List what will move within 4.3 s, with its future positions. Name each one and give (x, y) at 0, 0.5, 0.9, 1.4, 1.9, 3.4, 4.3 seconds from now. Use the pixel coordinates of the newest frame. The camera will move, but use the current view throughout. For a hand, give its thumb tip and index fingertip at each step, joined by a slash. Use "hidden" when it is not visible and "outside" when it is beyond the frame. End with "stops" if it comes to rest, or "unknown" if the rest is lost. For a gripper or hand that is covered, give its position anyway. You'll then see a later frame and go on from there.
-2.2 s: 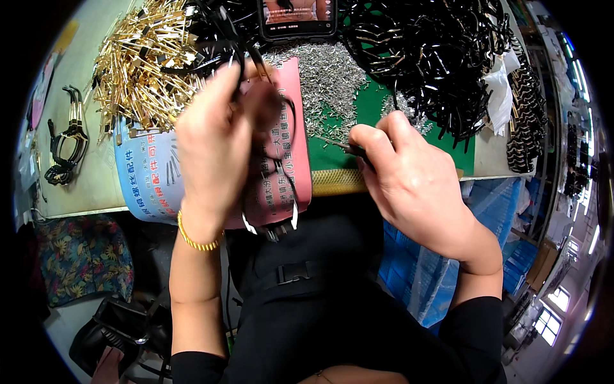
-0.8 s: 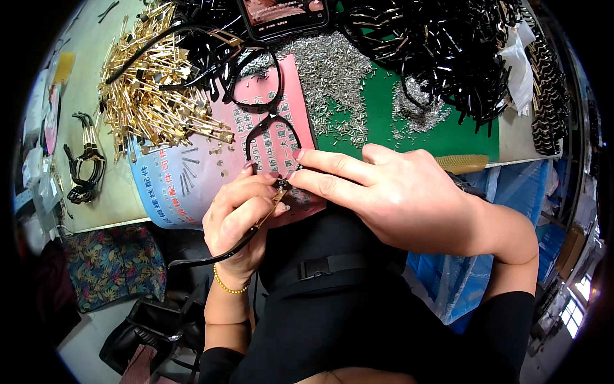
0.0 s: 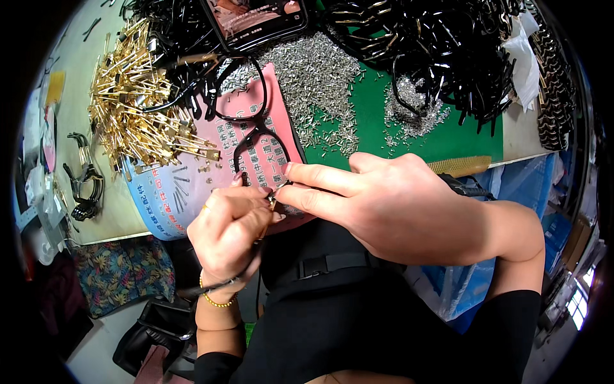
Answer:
black eyeglass frame: (252, 123) (252, 121) (259, 122) (103, 163) hidden hidden hidden
black electric screwdriver: (459, 186) (450, 178) (440, 170) (389, 200) (425, 192) (530, 160) (493, 203)
stack of assembled eyeglasses: (85, 182) (85, 182) (85, 182) (81, 214) hidden hidden hidden
black plastic temple tip: hidden hidden hidden (372, 173) hidden hidden (507, 161)
left hand: (270, 211)/(264, 207) (267, 207)/(262, 210) (277, 206)/(270, 203) (109, 172)/(89, 174) (37, 179)/(34, 172) unknown
right hand: (360, 209)/(298, 186) (343, 205)/(306, 179) (332, 195)/(299, 167) (374, 181)/(357, 171) (410, 209)/(390, 195) (547, 135)/(541, 126) (484, 161)/(487, 155)

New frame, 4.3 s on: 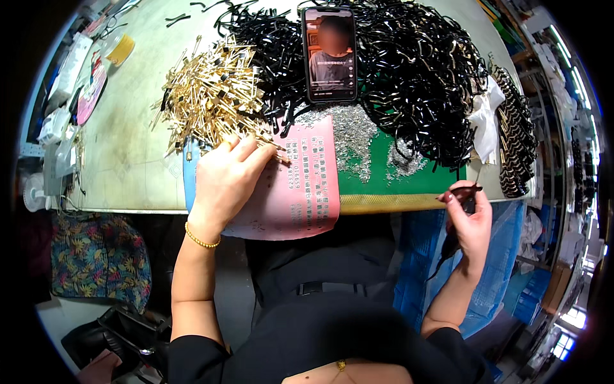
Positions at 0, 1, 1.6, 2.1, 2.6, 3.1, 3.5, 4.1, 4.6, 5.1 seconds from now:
black electric screwdriver: (457, 221) (431, 267) (427, 234) (415, 219) (404, 207) (414, 229) (382, 211) (295, 124) (458, 199) (428, 206)
black plastic temple tip: (464, 191) (437, 249) (425, 226) (377, 166) (365, 165) (378, 161) (335, 157) (260, 153) (198, 153) (343, 257)
gold metal temple piece: hidden (386, 257) (385, 235) (365, 201) (349, 196) (356, 190) hidden hidden hidden hidden
left hand: (262, 155)/(268, 148) (380, 267)/(382, 265) (379, 243)/(387, 235) (366, 206)/(370, 205) (354, 199)/(357, 196) (356, 201)/(358, 185) (313, 192)/(314, 167) (250, 132)/(241, 136) (229, 140)/(225, 143) (373, 220)/(372, 213)
right hand: (448, 192)/(451, 189) (416, 252)/(416, 245) (402, 231)/(404, 224) (410, 211)/(396, 191) (409, 209)/(393, 189) (390, 204)/(373, 186) (364, 212)/(363, 177) (299, 133)/(307, 124) (426, 198)/(424, 183) (402, 195)/(399, 196)

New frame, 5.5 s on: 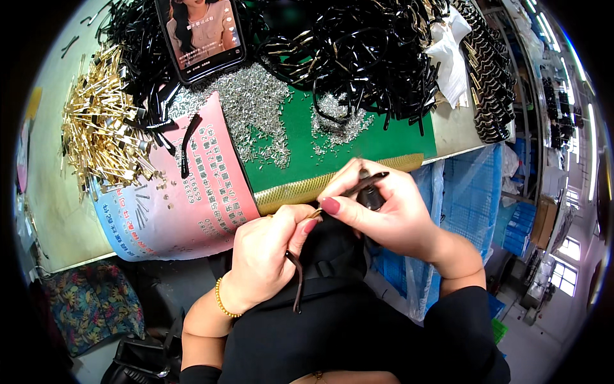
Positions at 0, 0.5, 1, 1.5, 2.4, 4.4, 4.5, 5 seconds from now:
black electric screwdriver: (370, 197) (357, 168) (354, 167) (349, 165) (328, 196) (345, 169) (344, 167) (333, 166)
black plastic temple tip: (299, 280) (254, 210) (231, 234) (215, 228) (281, 235) (163, 259) (159, 257) (88, 208)
black plastic temple tip: (357, 186) (315, 118) (281, 145) (268, 139) (290, 141) (103, 132) (115, 124) (76, 167)
gold metal temple piece: (313, 215) (300, 163) (278, 187) (264, 181) (272, 177) (147, 154) (146, 154) (136, 156)
left hand: (307, 220)/(306, 213) (300, 175)/(305, 168) (283, 193)/(284, 189) (264, 189)/(272, 173) (262, 195)/(265, 168) (159, 160)/(169, 144) (167, 164)/(179, 148) (135, 159)/(140, 139)
right hand: (328, 205)/(331, 191) (364, 173)/(341, 147) (364, 170)/(338, 144) (360, 169)/(333, 142) (312, 215)/(306, 162) (331, 183)/(296, 157) (330, 182)/(294, 155) (334, 181)/(284, 150)

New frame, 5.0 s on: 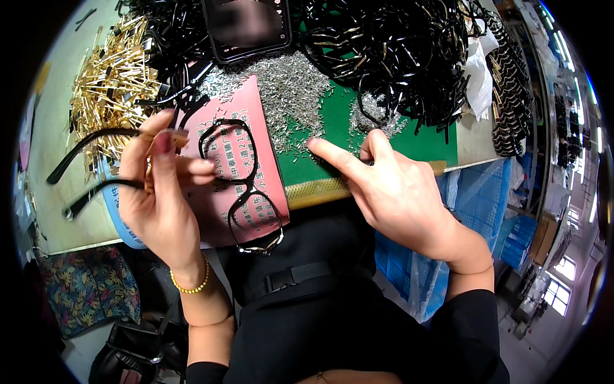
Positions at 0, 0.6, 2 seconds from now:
black electric screwdriver: (366, 165) (341, 180) (331, 167)
black plastic temple tip: (98, 190) (197, 144) (181, 128)
black plastic temple tip: (86, 142) (179, 134) (224, 108)
gold metal temple piece: (158, 135) (238, 150) hidden
black eyeglass frame: (246, 185) (259, 233) (260, 231)
left hand: (158, 139)/(164, 117) (235, 157)/(238, 148) (253, 157)/(253, 148)
right hand: (364, 180)/(319, 144) (335, 196)/(282, 176) (305, 176)/(281, 147)

